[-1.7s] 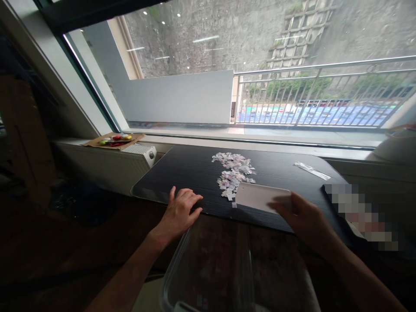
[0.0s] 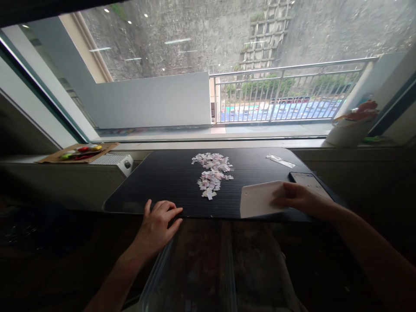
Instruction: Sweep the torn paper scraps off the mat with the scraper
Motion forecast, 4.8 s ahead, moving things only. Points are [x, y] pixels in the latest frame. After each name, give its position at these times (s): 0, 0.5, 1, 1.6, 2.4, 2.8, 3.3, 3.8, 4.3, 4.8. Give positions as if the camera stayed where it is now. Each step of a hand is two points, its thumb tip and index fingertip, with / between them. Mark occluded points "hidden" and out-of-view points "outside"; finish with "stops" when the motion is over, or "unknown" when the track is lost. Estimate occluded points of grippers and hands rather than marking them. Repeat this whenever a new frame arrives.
pale pink plastic scraper: [263, 199] [233, 188] [254, 189] [264, 191] [265, 192] [265, 193] [265, 194] [264, 195] [265, 194] [255, 187]
left hand: [178, 218]/[183, 211] [178, 219]/[185, 211] [180, 218]/[185, 212] [224, 214]/[230, 209] [225, 202]/[224, 205] [215, 194]/[218, 197] [225, 197]/[223, 199] [226, 195]/[223, 199] [221, 191]/[221, 194] [219, 192]/[218, 194]
right hand: [274, 200]/[272, 195] [240, 190]/[243, 188] [262, 190]/[265, 189] [270, 195]/[272, 193] [273, 197]/[275, 195] [273, 197]/[275, 197] [272, 198]/[274, 197] [271, 199]/[273, 198] [271, 200]/[273, 197] [261, 193]/[264, 193]

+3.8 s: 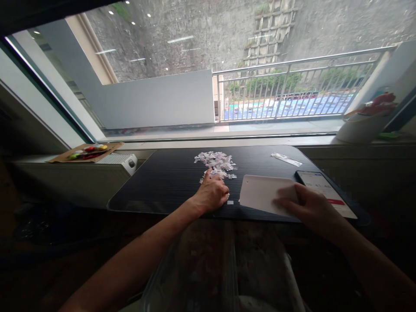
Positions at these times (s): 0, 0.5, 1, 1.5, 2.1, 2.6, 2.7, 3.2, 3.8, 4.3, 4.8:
pale pink plastic scraper: [268, 194] [269, 194] [259, 186] [256, 188] [243, 194] [251, 191] [259, 186] [254, 190] [277, 192] [276, 195] [275, 199]
left hand: [228, 194]/[226, 199] [224, 190]/[223, 194] [221, 191]/[220, 193] [217, 190]/[218, 194] [207, 198]/[211, 199] [195, 194]/[198, 195] [190, 190]/[194, 191] [180, 194]/[184, 193] [181, 215]/[183, 210] stops
right hand: [275, 199]/[278, 197] [276, 199]/[277, 197] [264, 193]/[268, 192] [262, 194]/[266, 193] [252, 199]/[255, 198] [255, 195]/[258, 194] [261, 192]/[264, 191] [266, 193]/[268, 191] [284, 197]/[286, 195] [285, 199]/[287, 198] [282, 201]/[282, 198]

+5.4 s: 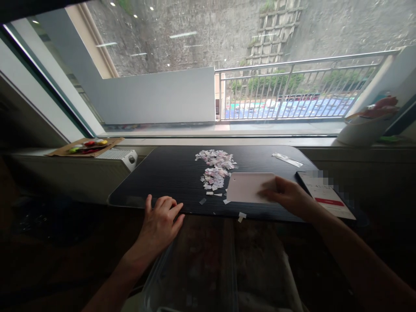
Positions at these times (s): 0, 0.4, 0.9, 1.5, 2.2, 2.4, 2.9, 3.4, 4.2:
pale pink plastic scraper: [251, 188] [268, 193] [258, 181] [271, 192] [270, 198] [262, 189] [265, 194] [256, 183] [226, 190]
right hand: [262, 193]/[263, 189] [278, 197]/[279, 194] [266, 186]/[267, 184] [279, 196]/[280, 191] [279, 200]/[276, 194] [272, 194]/[273, 190] [275, 198]/[272, 192] [263, 190]/[267, 189] [233, 196]/[236, 196]

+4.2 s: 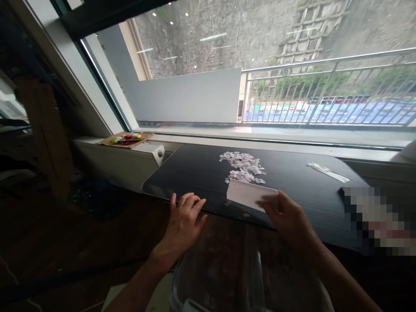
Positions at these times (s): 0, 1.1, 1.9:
pale pink plastic scraper: [253, 196] [259, 213] [275, 198]
right hand: [261, 204]/[264, 204] [268, 223]/[269, 221] [290, 207]/[289, 205]

